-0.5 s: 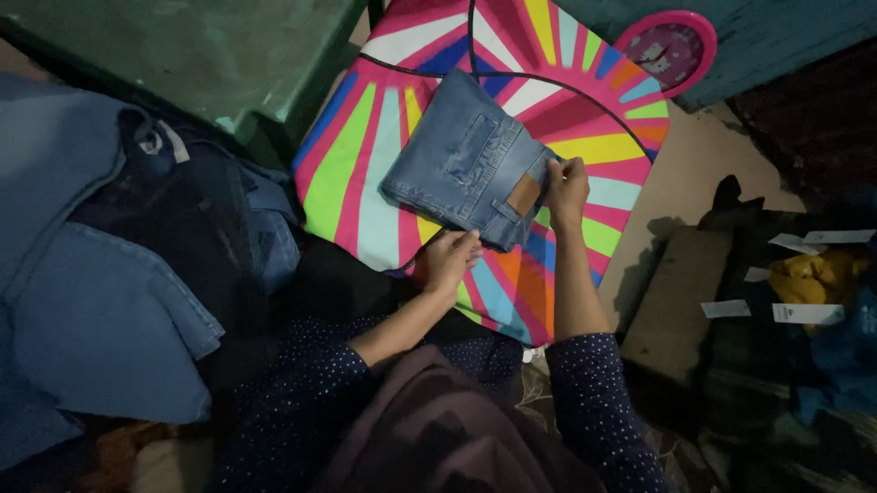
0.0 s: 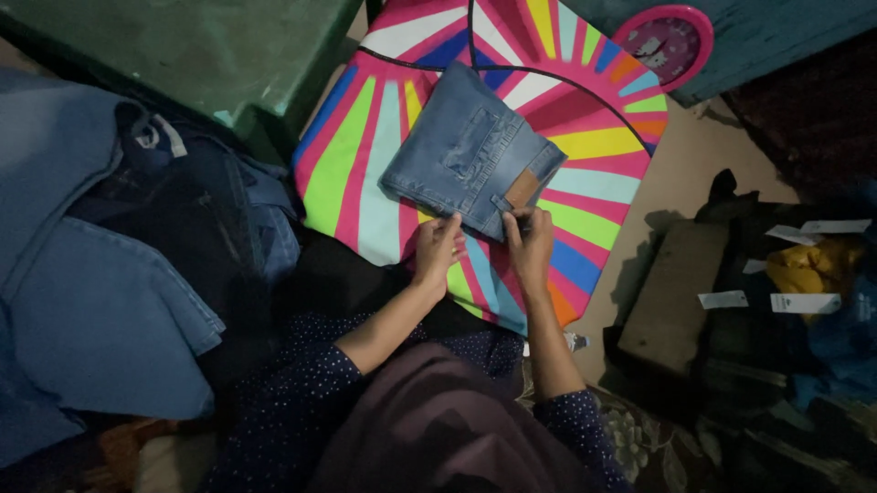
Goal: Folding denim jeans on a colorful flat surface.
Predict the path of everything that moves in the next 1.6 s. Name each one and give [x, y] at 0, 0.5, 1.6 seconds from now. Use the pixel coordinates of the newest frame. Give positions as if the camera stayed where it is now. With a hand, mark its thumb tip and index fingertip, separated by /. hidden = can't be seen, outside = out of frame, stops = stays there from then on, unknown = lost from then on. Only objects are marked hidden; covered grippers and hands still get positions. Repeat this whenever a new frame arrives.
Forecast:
folded blue denim jeans with brown patch: [471, 153] [469, 152] [459, 138]
left hand: [457, 216]/[453, 225] [469, 221]/[461, 227] [389, 200]/[391, 197]
right hand: [505, 216]/[519, 215] [516, 206]/[535, 202] [495, 158]/[501, 155]

